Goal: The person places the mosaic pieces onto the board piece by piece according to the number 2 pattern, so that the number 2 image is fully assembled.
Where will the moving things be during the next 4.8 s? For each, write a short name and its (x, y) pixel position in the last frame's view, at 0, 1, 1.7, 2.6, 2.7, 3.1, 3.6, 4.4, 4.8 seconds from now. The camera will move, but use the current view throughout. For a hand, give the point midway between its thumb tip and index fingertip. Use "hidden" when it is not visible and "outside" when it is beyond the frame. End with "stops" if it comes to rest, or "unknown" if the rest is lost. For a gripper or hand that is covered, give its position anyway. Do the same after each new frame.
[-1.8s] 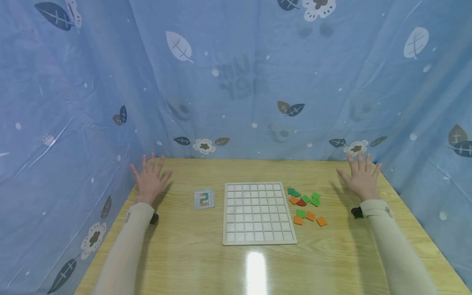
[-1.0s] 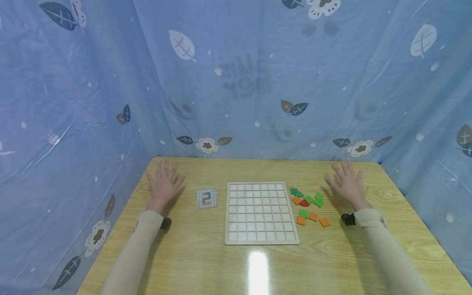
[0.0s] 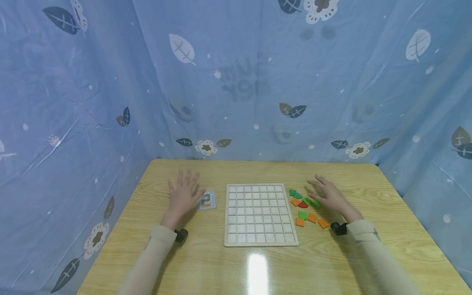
orange square tile: (296, 202) (296, 202) (296, 202) (294, 200) (294, 200) (293, 198) (286, 194) (270, 193) (264, 195)
left hand: (202, 181) (221, 199) (229, 213) (231, 226) stops
right hand: (311, 189) (300, 201) (297, 203) (294, 203) (294, 204) (295, 202) (287, 197) (272, 196) (265, 197)

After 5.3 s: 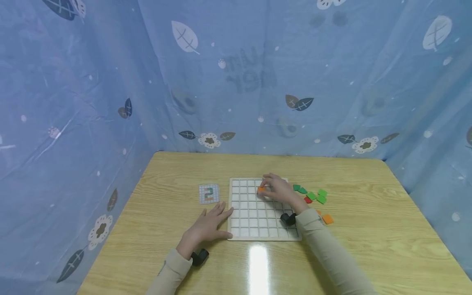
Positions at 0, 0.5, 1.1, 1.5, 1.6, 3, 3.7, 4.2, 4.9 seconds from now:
orange square tile: (262, 190) (258, 188) (252, 189) stops
right hand: (262, 193) (257, 191) (251, 191) (252, 191) (252, 191) (268, 188) (283, 188) (294, 189) (307, 191)

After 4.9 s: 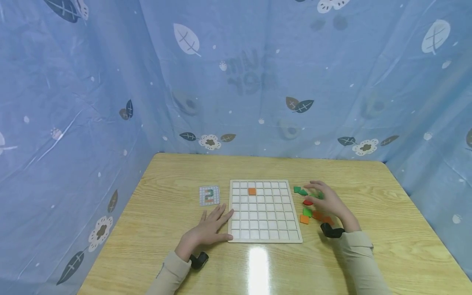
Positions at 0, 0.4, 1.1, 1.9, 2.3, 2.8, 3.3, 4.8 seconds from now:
light green square tile: (312, 198) (312, 198) (312, 198) (312, 197) (311, 195) (305, 192) (292, 192) (264, 190)
right hand: (307, 193) (313, 197) (317, 199) (317, 200) (316, 197) (309, 194) (296, 194) (267, 191)

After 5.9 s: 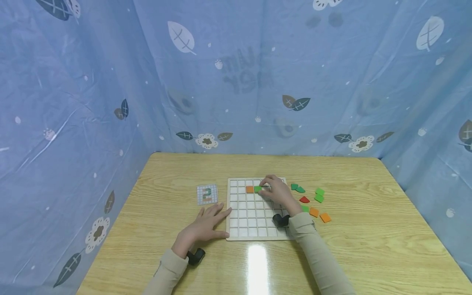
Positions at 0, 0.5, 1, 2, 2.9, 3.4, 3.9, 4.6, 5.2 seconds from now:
right hand: (261, 191) (261, 191) (266, 191) (276, 191) (291, 198) (300, 204) (309, 208) (319, 214) (320, 215)

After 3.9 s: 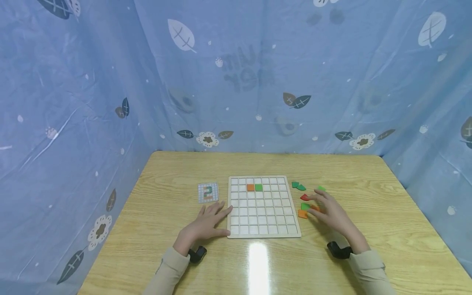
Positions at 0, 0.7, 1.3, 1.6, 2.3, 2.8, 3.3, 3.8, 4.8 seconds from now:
orange square tile: (315, 208) (315, 208) (315, 208) (315, 209) (314, 208) (311, 208) (304, 206) (295, 206) (278, 210)
right hand: (310, 206) (320, 211) (320, 213) (320, 212) (320, 211) (316, 210) (309, 209) (299, 208) (283, 212)

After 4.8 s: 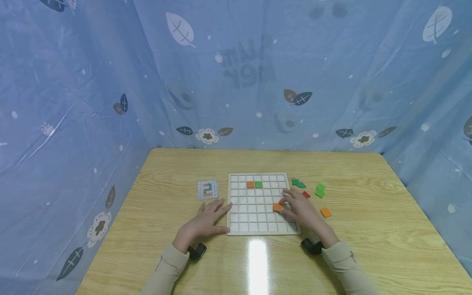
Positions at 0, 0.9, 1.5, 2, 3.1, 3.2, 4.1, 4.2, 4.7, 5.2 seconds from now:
orange square tile: (277, 208) (263, 211) (253, 215) stops
right hand: (282, 210) (266, 214) (257, 218) (256, 220) (261, 217) (262, 216) (281, 195) (283, 194) (291, 187) (295, 183)

